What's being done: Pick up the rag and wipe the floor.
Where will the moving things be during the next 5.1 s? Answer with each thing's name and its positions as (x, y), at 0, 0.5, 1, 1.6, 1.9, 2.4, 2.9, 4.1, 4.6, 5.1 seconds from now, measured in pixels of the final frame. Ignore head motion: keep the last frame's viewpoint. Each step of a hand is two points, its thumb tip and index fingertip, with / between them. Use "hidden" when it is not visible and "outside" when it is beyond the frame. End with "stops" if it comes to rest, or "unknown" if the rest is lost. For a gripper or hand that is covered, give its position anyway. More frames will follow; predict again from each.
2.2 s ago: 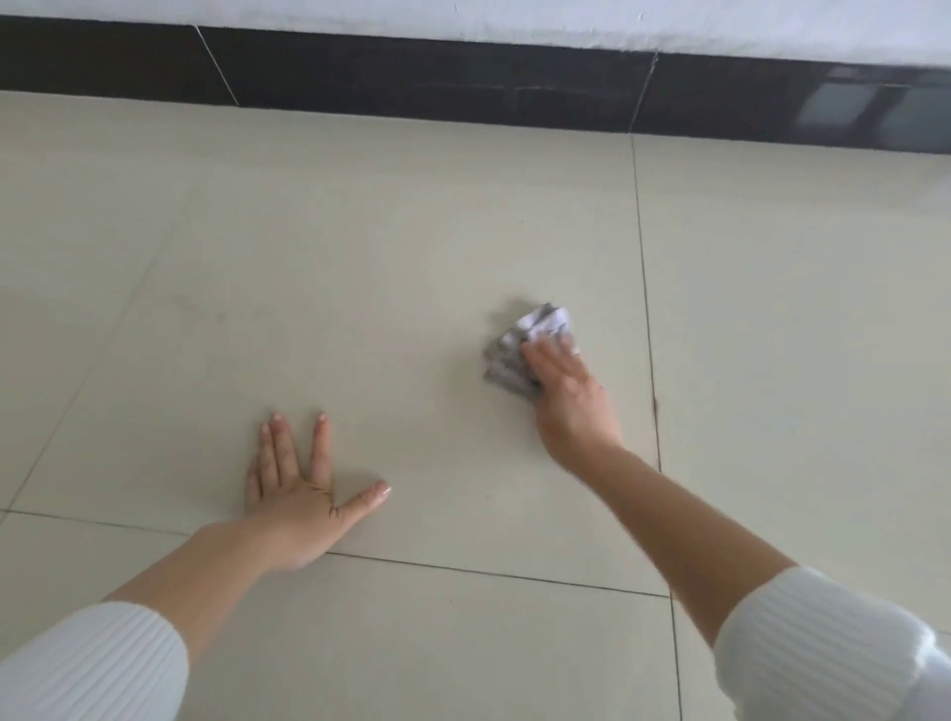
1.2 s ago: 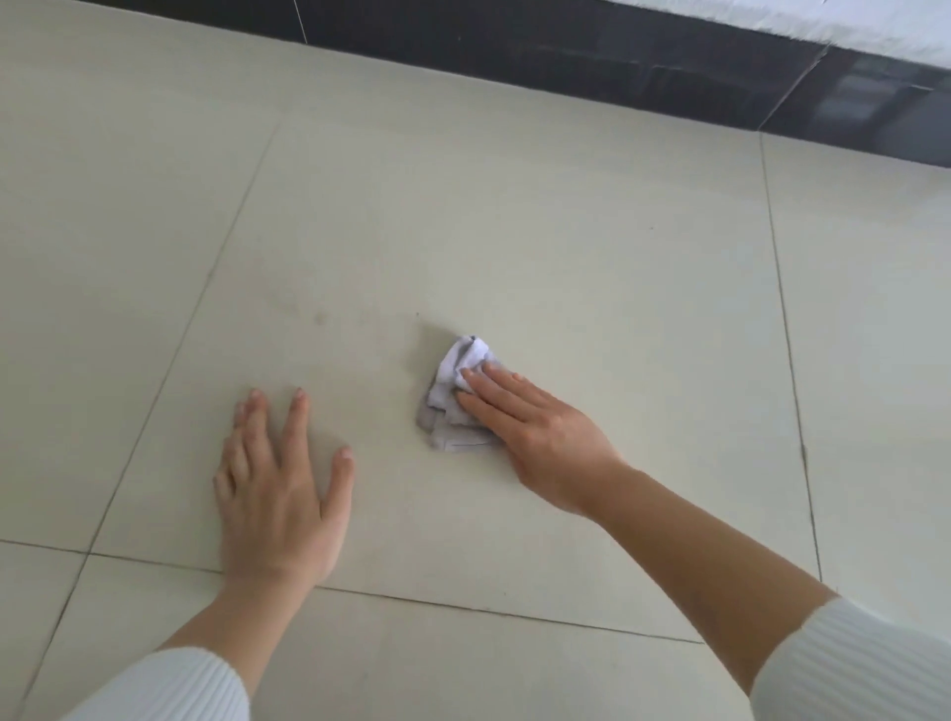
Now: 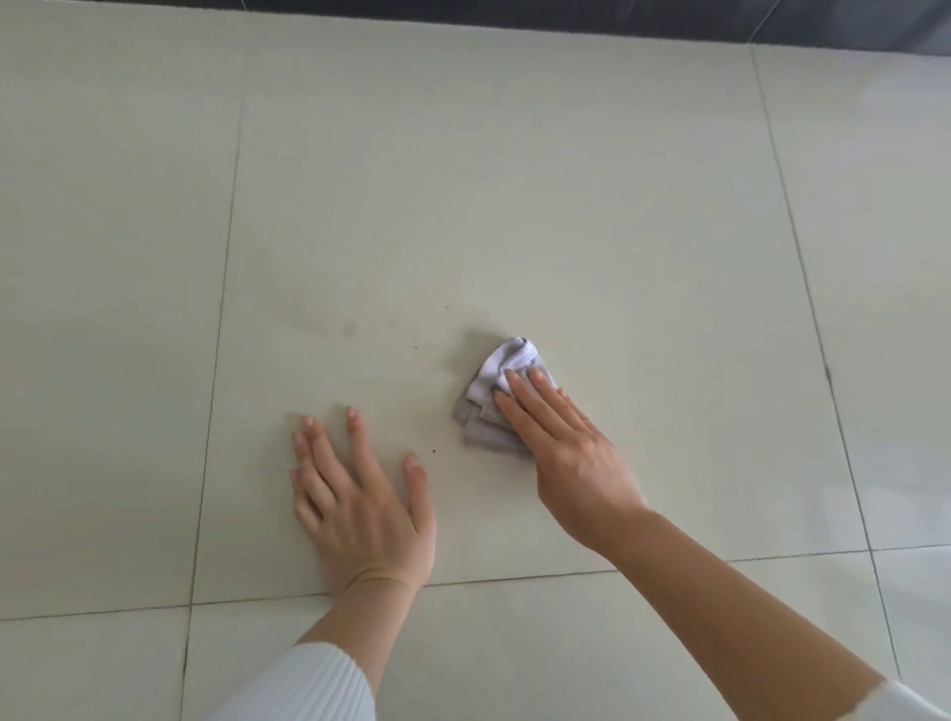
light purple-gray rag: (505, 394) (486, 244) (486, 391) (573, 548) (715, 498) (665, 562) outside (567, 313) (259, 402) (197, 273)
left hand: (405, 460)/(345, 420) (407, 459)/(347, 416) (418, 464)/(343, 415) (396, 638)/(341, 561) outside/(318, 675) outside/(292, 663) outside (137, 492)/(92, 445) (135, 491)/(94, 444) (141, 490)/(100, 444)
right hand: (560, 442)/(507, 388) (510, 292)/(483, 226) (556, 413)/(482, 381) (627, 573)/(571, 544) (718, 545)/(699, 493) (711, 601)/(656, 551) outside (557, 357)/(559, 305) (326, 419)/(270, 395) (253, 316)/(196, 264)

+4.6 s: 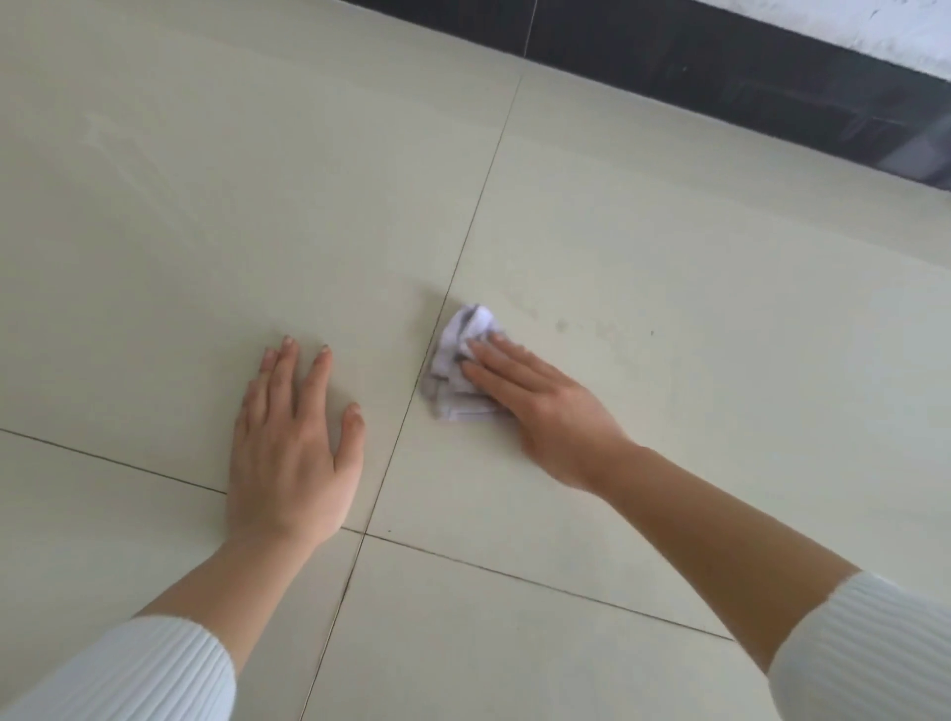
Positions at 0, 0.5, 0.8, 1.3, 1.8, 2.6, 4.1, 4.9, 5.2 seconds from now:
light purple-gray rag: (468, 364) (444, 238) (526, 239) (372, 256) (442, 531) (296, 704) (98, 649) (123, 505) (512, 519)
left hand: (348, 406)/(317, 354) (348, 408)/(318, 357) (346, 409)/(318, 358) (348, 411)/(320, 357) (343, 410)/(324, 356) (276, 546)/(270, 466) (19, 523)/(52, 435) (28, 471)/(19, 389) (23, 481)/(12, 394)
right hand: (530, 399)/(475, 361) (475, 289)/(442, 231) (538, 265)/(523, 230) (434, 297)/(370, 249) (501, 593)/(438, 504) outside/(295, 694) outside/(120, 635) (213, 545)/(112, 491) (515, 575)/(519, 486)

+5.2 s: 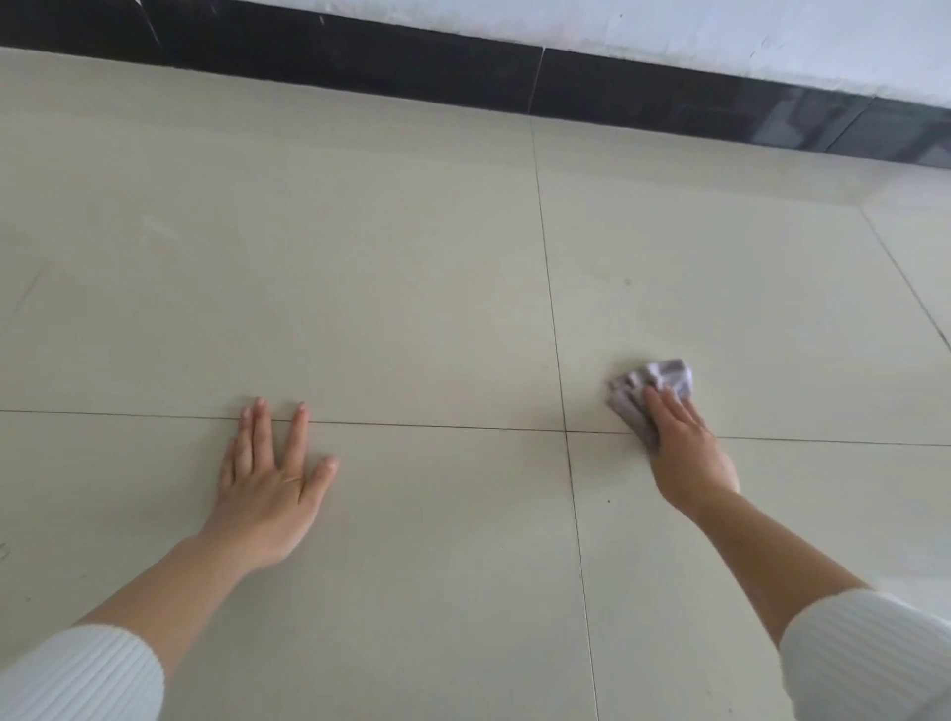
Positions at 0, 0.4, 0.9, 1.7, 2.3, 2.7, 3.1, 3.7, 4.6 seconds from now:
light purple-gray rag: (651, 398) (413, 594) (630, 379) (509, 319) (331, 444) (461, 263) (263, 339) (469, 203) (275, 178)
left hand: (328, 453)/(294, 400) (326, 460)/(295, 402) (283, 483)/(230, 418) (209, 418)/(191, 380) (204, 422)/(192, 387) (207, 421)/(194, 383) (206, 419)/(195, 382) (206, 350)/(176, 320) (207, 351)/(180, 325)
right hand: (665, 432)/(648, 377) (488, 623)/(418, 577) (625, 418)/(621, 370) (509, 355)/(508, 300) (387, 473)/(338, 435) (458, 293)/(463, 255) (315, 356)/(265, 341) (469, 235)/(471, 206) (293, 201)/(274, 174)

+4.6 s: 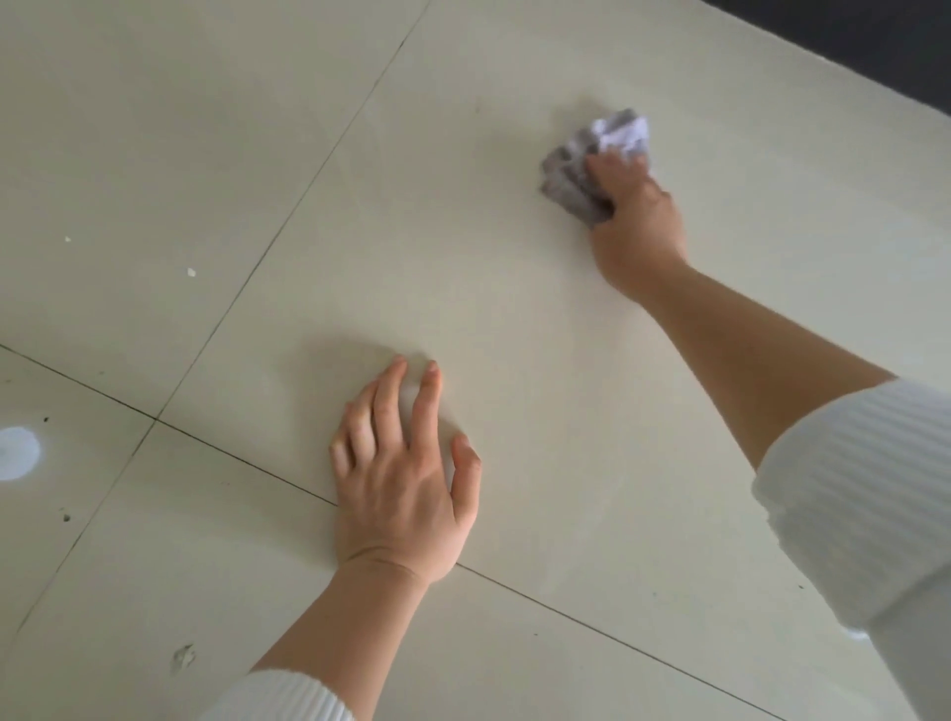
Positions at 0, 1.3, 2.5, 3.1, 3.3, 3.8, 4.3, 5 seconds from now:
light purple-gray rag: (594, 164) (453, 648) outside outside outside outside outside outside
left hand: (451, 438)/(421, 374) (415, 497)/(406, 424) outside/(349, 643) outside/(346, 658) outside/(349, 662) outside/(376, 674) outside outside
right hand: (606, 209)/(594, 153) (532, 711)/(444, 644) outside/(709, 705) outside outside outside outside outside

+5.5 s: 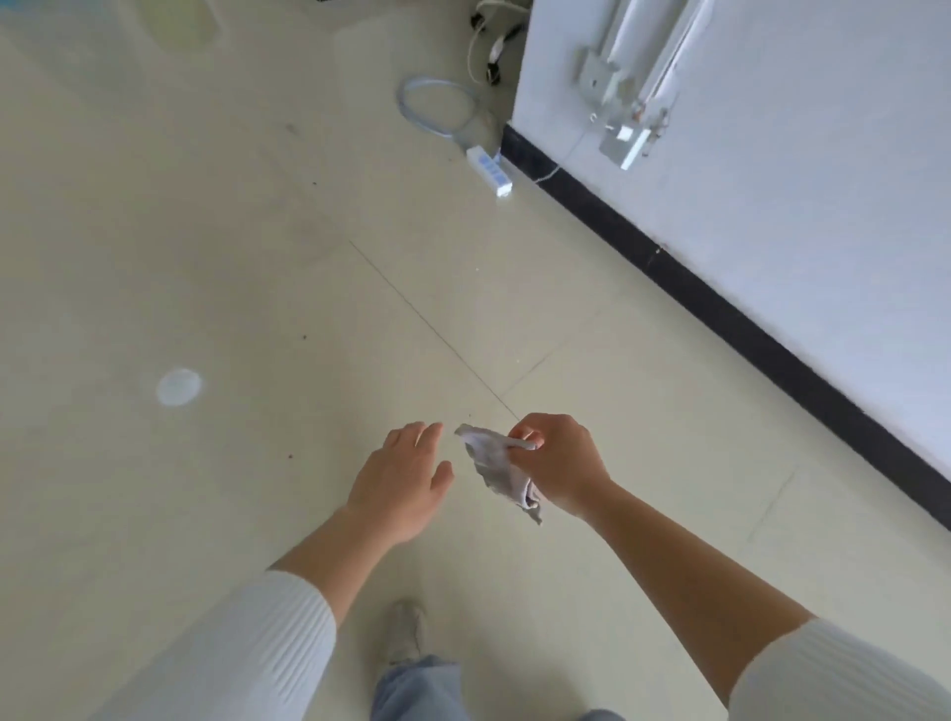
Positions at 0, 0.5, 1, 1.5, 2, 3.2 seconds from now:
light purple-gray rag: (501, 467) outside outside outside outside outside
left hand: (446, 452)/(437, 413) outside outside outside outside outside
right hand: (523, 452)/(511, 454) outside outside outside outside outside

